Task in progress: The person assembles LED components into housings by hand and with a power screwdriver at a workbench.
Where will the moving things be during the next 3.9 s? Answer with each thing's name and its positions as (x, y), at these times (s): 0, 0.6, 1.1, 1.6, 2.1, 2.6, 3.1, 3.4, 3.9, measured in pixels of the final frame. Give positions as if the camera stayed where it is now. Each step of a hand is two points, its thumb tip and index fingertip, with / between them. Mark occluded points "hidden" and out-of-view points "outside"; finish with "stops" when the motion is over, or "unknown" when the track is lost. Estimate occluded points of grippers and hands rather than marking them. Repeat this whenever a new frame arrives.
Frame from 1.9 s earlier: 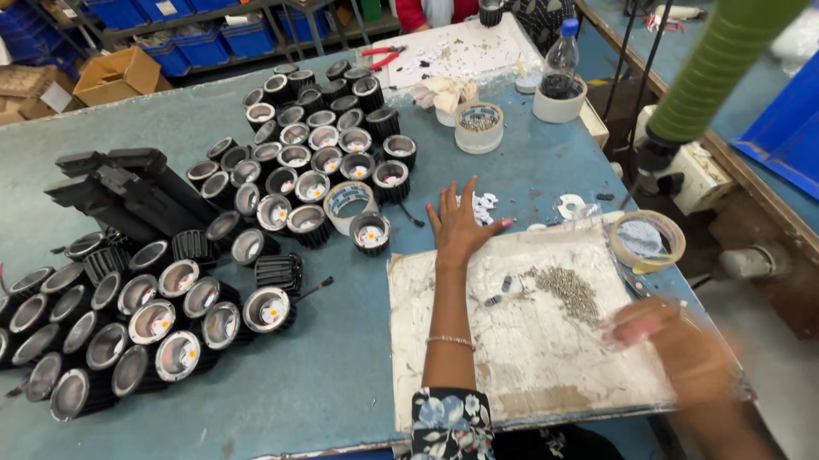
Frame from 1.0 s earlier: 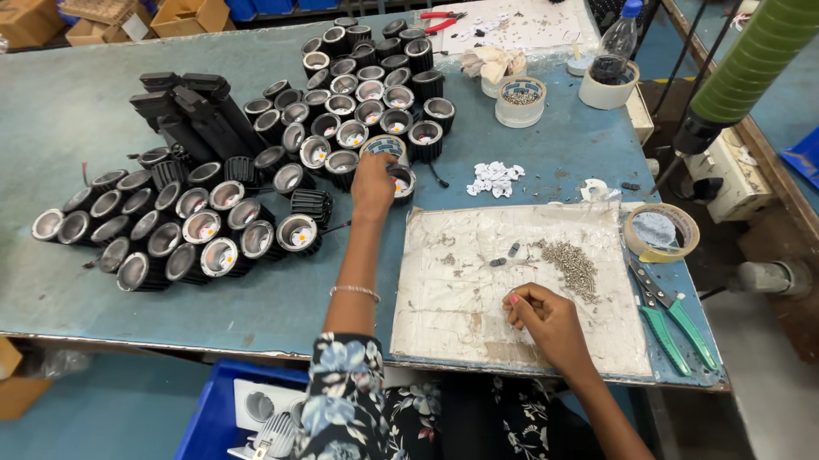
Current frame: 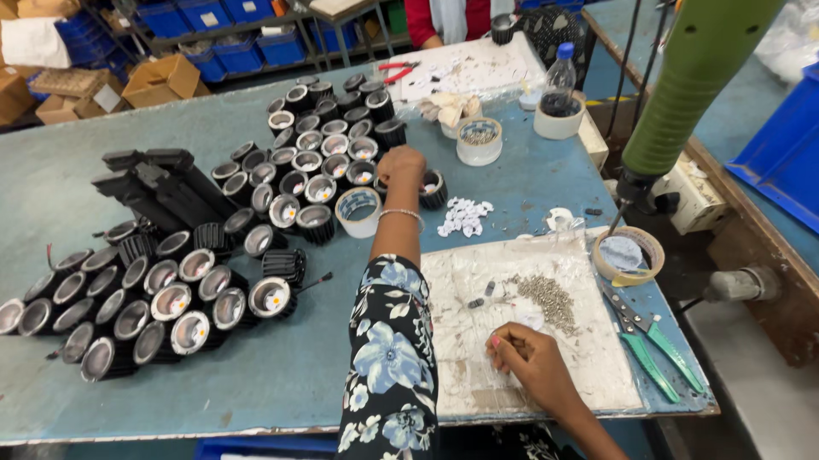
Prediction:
black round LED housing: (433, 189) (420, 163) (144, 299) (13, 400) (11, 389) outside (26, 380) stops
black round LED housing: (400, 154) (397, 143) (125, 253) outside (2, 362) (18, 347) stops
black round LED housing: hidden (394, 184) (284, 241) (148, 311) outside outside outside stops
left hand: (419, 184)/(411, 172) (406, 156)/(390, 142) (157, 288)/(138, 263) (25, 394)/(4, 378) (42, 374)/(21, 355) outside outside (24, 378)/(8, 382) (426, 342)/(416, 324)
right hand: (497, 343)/(490, 350) (501, 342)/(493, 349) (497, 340)/(490, 346) (494, 347)/(489, 349) (507, 348)/(502, 346) (494, 337)/(491, 341) (494, 351)/(494, 350) (507, 354)/(509, 352) (524, 345)/(532, 329)

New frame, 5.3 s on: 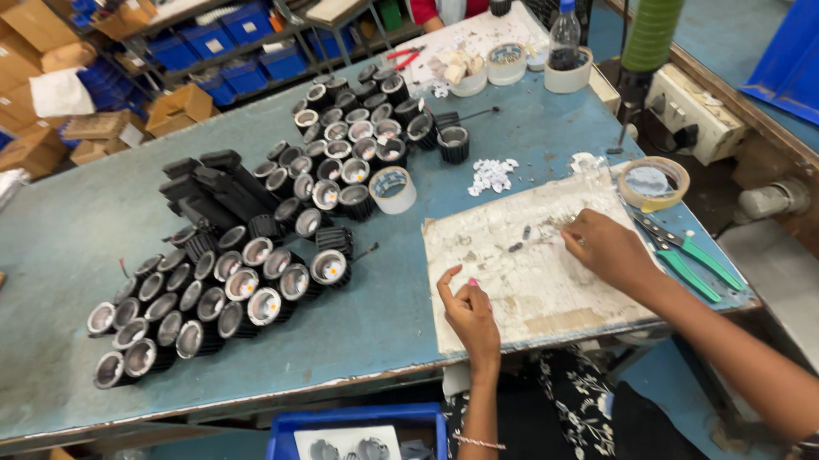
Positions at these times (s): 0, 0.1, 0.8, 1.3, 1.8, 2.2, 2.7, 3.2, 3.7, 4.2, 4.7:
black finned housing with wired LED chip: (453, 144) (453, 144) (446, 143) (515, 227) (625, 329) (552, 278) (531, 283) (528, 294) (517, 287) (502, 286) (516, 290)
small white plastic LED holder: (563, 234) (545, 192) hidden hidden hidden hidden hidden hidden hidden hidden hidden
left hand: (473, 280)/(463, 267) (472, 278)/(462, 266) (463, 274)/(461, 265) (467, 275)/(464, 266) (476, 279)/(477, 272) (554, 311)/(517, 249) (562, 299)/(523, 261) (560, 310)/(496, 262) (543, 297)/(480, 257) (508, 286)/(480, 258) (532, 292)/(513, 278)
right hand: (564, 240)/(567, 236) (547, 203)/(550, 201) (440, 157)/(458, 136) (522, 263)/(520, 205) (624, 359)/(630, 302) (574, 296)/(554, 250) (558, 314)/(543, 265) (551, 325)/(538, 279) (553, 327)/(551, 287) (550, 348)/(540, 338) (542, 348)/(556, 350)

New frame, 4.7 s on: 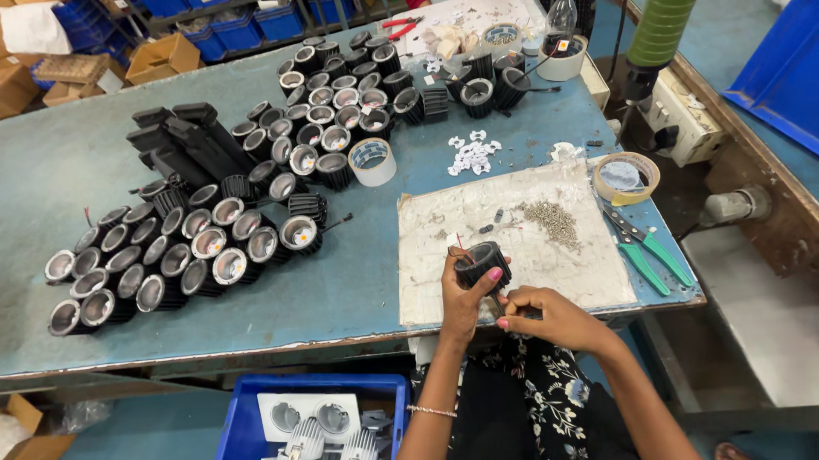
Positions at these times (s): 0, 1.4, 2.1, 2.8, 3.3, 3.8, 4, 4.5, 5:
black finned housing with wired LED chip: (482, 267) (475, 273) (504, 292) (514, 299) (529, 316) (515, 309) (516, 307) (521, 277) (517, 285)
left hand: (498, 270)/(482, 256) (496, 283)/(471, 278) (534, 308)/(508, 287) (540, 319)/(499, 280) (553, 342)/(512, 280) (536, 333)/(503, 288) (531, 336)/(512, 306) (538, 303)/(513, 271) (511, 275)/(518, 276)
right hand: (502, 325)/(515, 328) (620, 379)/(622, 353) (528, 315)/(519, 313) (549, 326)/(543, 319) (529, 320)/(523, 307) (529, 295)/(532, 289) (529, 297)/(533, 294) (535, 273)/(539, 264) (526, 278)/(521, 266)

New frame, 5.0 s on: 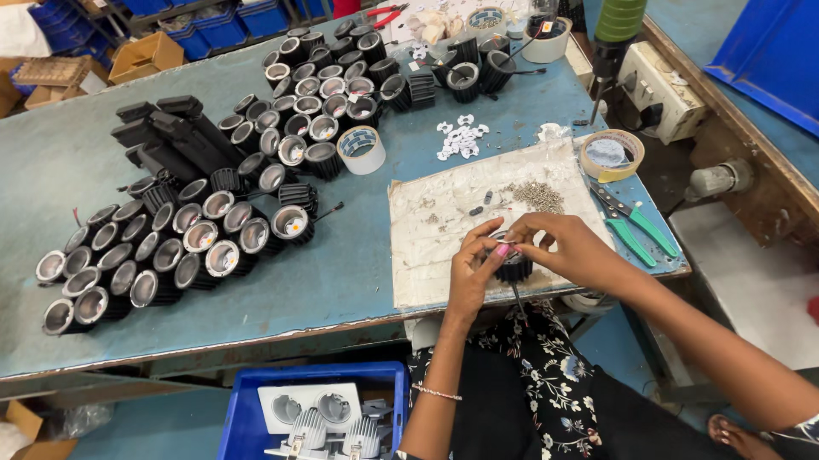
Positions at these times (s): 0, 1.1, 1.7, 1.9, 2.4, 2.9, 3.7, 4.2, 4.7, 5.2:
small flat paste applicator: hidden hidden hidden hidden (627, 137) (633, 138) (623, 146) (630, 144) (590, 176) (539, 255)
right hand: (519, 250)/(513, 239) (634, 151)/(631, 141) (631, 146)/(619, 144) (628, 143)/(617, 140) (629, 141)/(629, 143) (645, 131)/(642, 136) (634, 138)/(635, 147) (649, 140)/(648, 147) (623, 178)/(618, 175) (563, 264)/(558, 253)

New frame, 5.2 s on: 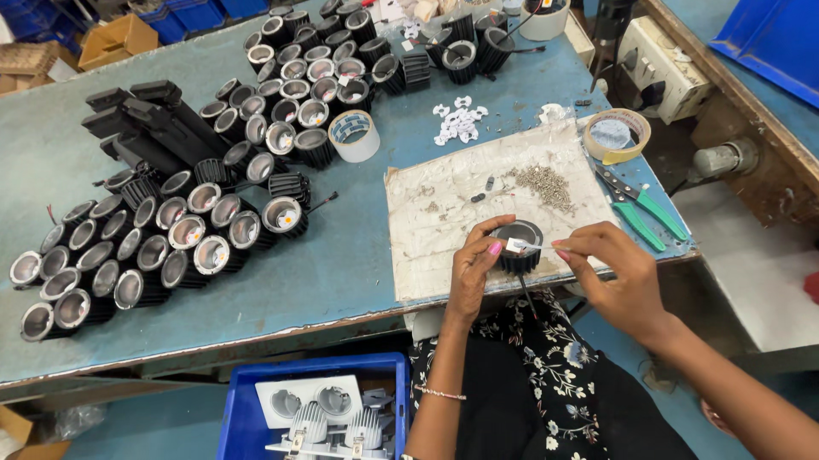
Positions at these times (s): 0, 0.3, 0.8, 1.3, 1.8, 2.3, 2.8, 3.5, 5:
small flat paste applicator: (543, 247) (530, 252) (528, 255) (534, 239) (530, 258) (533, 250) (531, 238) (532, 243) (626, 154)
right hand: (567, 255)/(562, 244) (557, 264)/(546, 252) (571, 275)/(541, 257) (551, 239)/(551, 235) (561, 269)/(551, 258) (558, 253)/(552, 247) (554, 241)/(551, 240) (553, 244)/(548, 236) (640, 146)/(641, 151)

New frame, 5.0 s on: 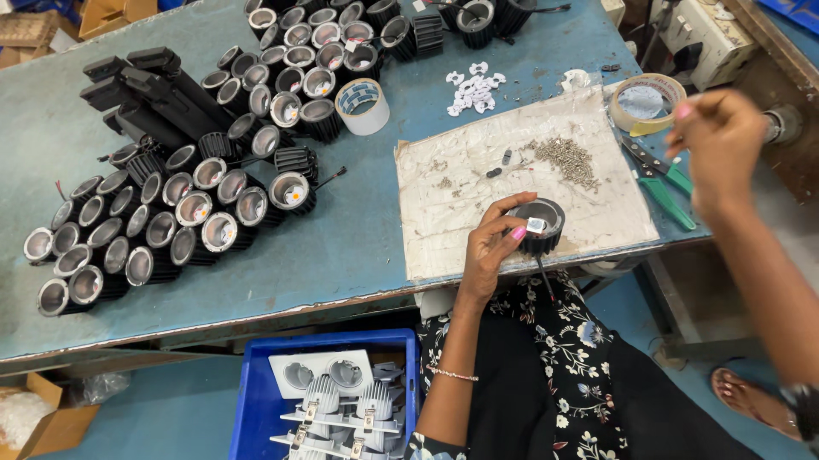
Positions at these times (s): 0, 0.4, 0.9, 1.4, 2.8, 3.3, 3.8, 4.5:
black finned housing with wired LED chip: (537, 226) (538, 226) (548, 241) (551, 248) stops
left hand: (523, 231)/(536, 230) (526, 235)/(535, 230) (550, 268)/(550, 251) (548, 280)/(551, 264) (553, 280)/(535, 247) (559, 280)/(533, 247) (562, 281)/(536, 252) (562, 278)/(549, 237)
right hand: (674, 111)/(675, 117) (667, 111)/(673, 104) (577, 259)/(564, 239) (570, 273)/(564, 257) (559, 244)/(569, 241) (560, 248)/(574, 241) (558, 250)/(564, 244) (557, 247)/(560, 240)

